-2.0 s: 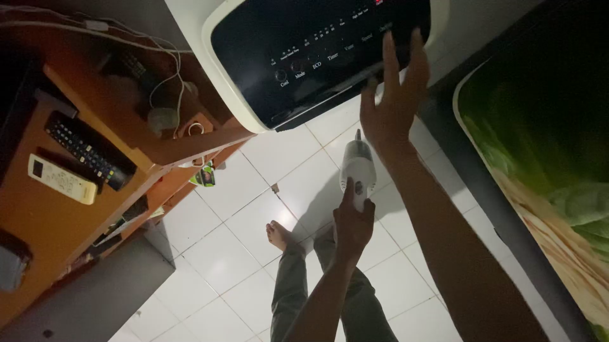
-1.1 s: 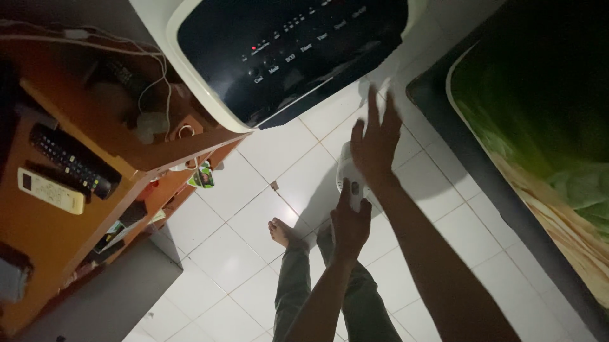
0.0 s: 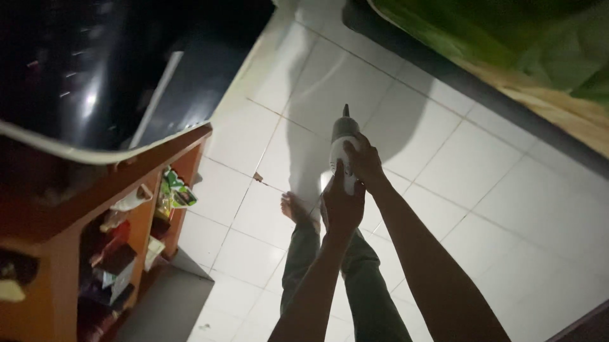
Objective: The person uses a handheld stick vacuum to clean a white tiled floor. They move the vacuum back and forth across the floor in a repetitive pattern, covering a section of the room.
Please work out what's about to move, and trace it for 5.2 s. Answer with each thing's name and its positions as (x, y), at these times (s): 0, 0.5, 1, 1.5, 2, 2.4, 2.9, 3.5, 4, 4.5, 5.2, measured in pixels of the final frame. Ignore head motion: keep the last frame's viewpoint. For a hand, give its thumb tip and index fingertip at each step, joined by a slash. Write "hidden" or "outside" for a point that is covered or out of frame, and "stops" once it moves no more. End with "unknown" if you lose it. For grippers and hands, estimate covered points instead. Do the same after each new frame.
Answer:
white handheld vacuum: (344, 148) (361, 143) (378, 128) (351, 180) (362, 178) (393, 144) (403, 137) (374, 202) (397, 196) (439, 157) (422, 189)
left hand: (358, 179)/(341, 158) (370, 181)/(356, 157) (385, 166)/(374, 141) (357, 220)/(344, 195) (368, 219)/(356, 193) (404, 185)/(392, 161) (408, 180)/(399, 153) (381, 243)/(369, 219) (406, 236)/(393, 212) (449, 200)/(435, 176) (436, 233)/(425, 206)
right hand: (345, 140)/(357, 135) (360, 143)/(368, 137) (380, 126)/(388, 118) (351, 180)/(359, 171) (362, 178)/(370, 171) (390, 146)/(399, 138) (400, 140)/(405, 129) (374, 204)/(380, 196) (396, 196)/(402, 186) (437, 156)/(440, 147) (418, 190)/(421, 181)

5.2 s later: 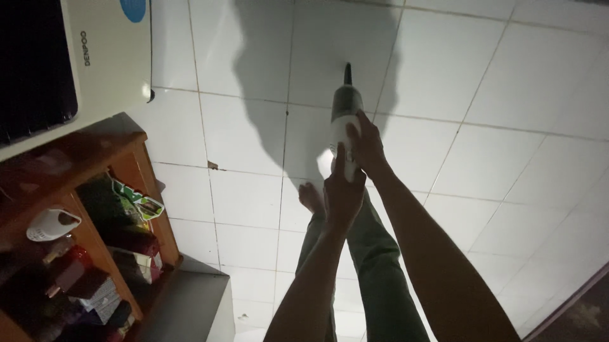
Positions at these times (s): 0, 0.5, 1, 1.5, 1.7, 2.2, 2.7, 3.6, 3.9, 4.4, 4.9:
white handheld vacuum: (346, 122) (343, 171) (378, 124) (416, 68) (424, 83) (436, 117) (453, 86) (439, 168) (472, 136) (510, 84) (481, 141)
left hand: (364, 171)/(345, 142) (353, 216)/(338, 191) (398, 169)/(374, 146) (443, 121)/(414, 92) (450, 127)/(417, 110) (454, 166)/(433, 136) (473, 139)/(445, 113) (458, 214)/(435, 191) (497, 184)/(470, 158) (547, 134)/(511, 108) (509, 189)/(480, 164)
right hand: (349, 124)/(359, 112) (347, 167)/(355, 154) (381, 126)/(389, 112) (415, 71)/(416, 55) (421, 93)/(428, 79) (429, 125)/(441, 112) (451, 91)/(461, 79) (435, 170)/(442, 156) (469, 139)/(472, 124) (505, 87)/(507, 74) (476, 143)/(481, 130)

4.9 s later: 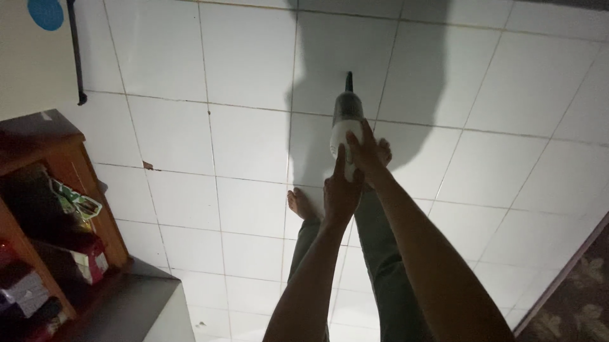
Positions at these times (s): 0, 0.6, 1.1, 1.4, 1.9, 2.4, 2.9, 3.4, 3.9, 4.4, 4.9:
white handheld vacuum: (347, 126) (356, 149) (389, 79) (395, 69) (379, 136) (373, 161) (416, 131) (443, 77) (418, 139) (424, 172) (458, 112)
left hand: (359, 170)/(341, 147) (368, 195)/(352, 169) (407, 125)/(384, 102) (417, 117)/(393, 90) (395, 181)/(376, 156) (386, 207)/(368, 183) (435, 177)/(411, 150) (470, 114)/(438, 90) (440, 186)/(415, 160) (446, 218)/(423, 194) (481, 166)/(466, 134)
right hand: (348, 130)/(364, 119) (356, 146)/(372, 134) (389, 82)/(400, 75) (397, 71)/(407, 64) (380, 138)/(392, 127) (374, 161)/(387, 150) (416, 136)/(424, 119) (443, 74)/(446, 61) (417, 144)/(428, 130) (423, 176)/(433, 163) (455, 117)/(463, 102)

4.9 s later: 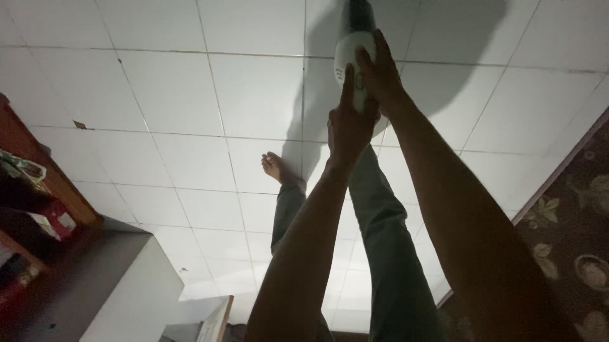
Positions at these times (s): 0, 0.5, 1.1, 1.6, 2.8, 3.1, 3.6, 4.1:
white handheld vacuum: (356, 41) (361, 34) (351, 120) (376, 84) (393, 94) (390, 120) (418, 69) outside
left hand: (376, 107)/(352, 69) (382, 82)/(352, 47) (365, 169)/(346, 143) (391, 137)/(370, 109) (410, 147)/(387, 119) (401, 170)/(382, 144) (440, 126)/(413, 95) (487, 58)/(445, 30)
right hand: (360, 48)/(376, 29) (366, 30)/(374, 11) (354, 121)/(369, 106) (375, 87)/(393, 71) (396, 96)/(411, 82) (390, 121)/(406, 105) (421, 72)/(433, 57) (453, 10)/outside

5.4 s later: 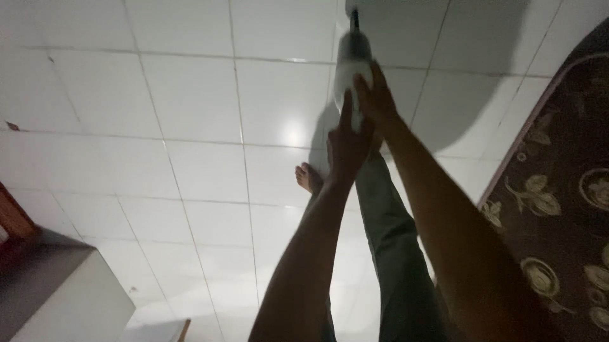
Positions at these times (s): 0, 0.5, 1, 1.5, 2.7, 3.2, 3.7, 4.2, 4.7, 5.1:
white handheld vacuum: (354, 70) (370, 4) (365, 72) (361, 104) (408, 19) (388, 112) (416, 80) (455, 3) (455, 41) (425, 107)
left hand: (369, 119)/(346, 91) (396, 71)/(367, 25) (386, 123)/(362, 95) (379, 153)/(356, 126) (436, 73)/(406, 46) (409, 160)/(385, 133) (436, 130)/(409, 104) (483, 65)/(449, 28) (487, 94)/(450, 66) (449, 157)/(425, 130)
right hand: (357, 74)/(373, 59) (376, 10)/outside (366, 74)/(381, 65) (362, 107)/(375, 96) (406, 18)/(417, 11) (391, 114)/(402, 103) (413, 85)/(432, 69) (458, 9)/outside (455, 44)/(461, 36) (423, 114)/(435, 97)

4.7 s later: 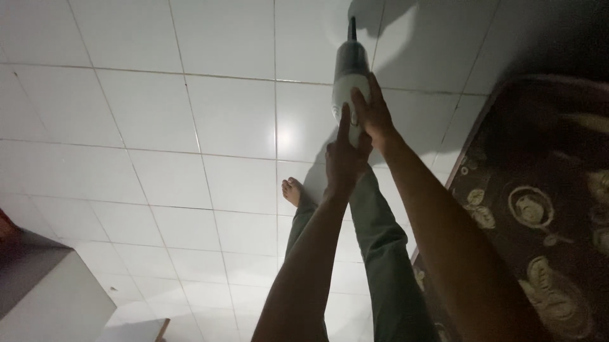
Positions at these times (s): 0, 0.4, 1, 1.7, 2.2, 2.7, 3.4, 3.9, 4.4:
white handheld vacuum: (351, 82) (340, 136) (363, 81) (379, 56) (365, 140) (379, 108) (411, 30) (401, 79) (385, 148)
left hand: (369, 134)/(345, 105) (352, 185)/(336, 158) (378, 136)/(357, 107) (400, 111)/(376, 80) (377, 187)/(360, 160) (396, 159)/(375, 130) (439, 81)/(409, 51) (417, 131)/(394, 103) (399, 194)/(381, 168)
right hand: (353, 84)/(369, 73) (342, 141)/(360, 124) (364, 87)/(382, 73) (384, 59)/(398, 49) (362, 143)/(378, 129) (373, 111)/(388, 94) (409, 36)/(424, 22) (405, 85)/(416, 65) (387, 152)/(400, 135)

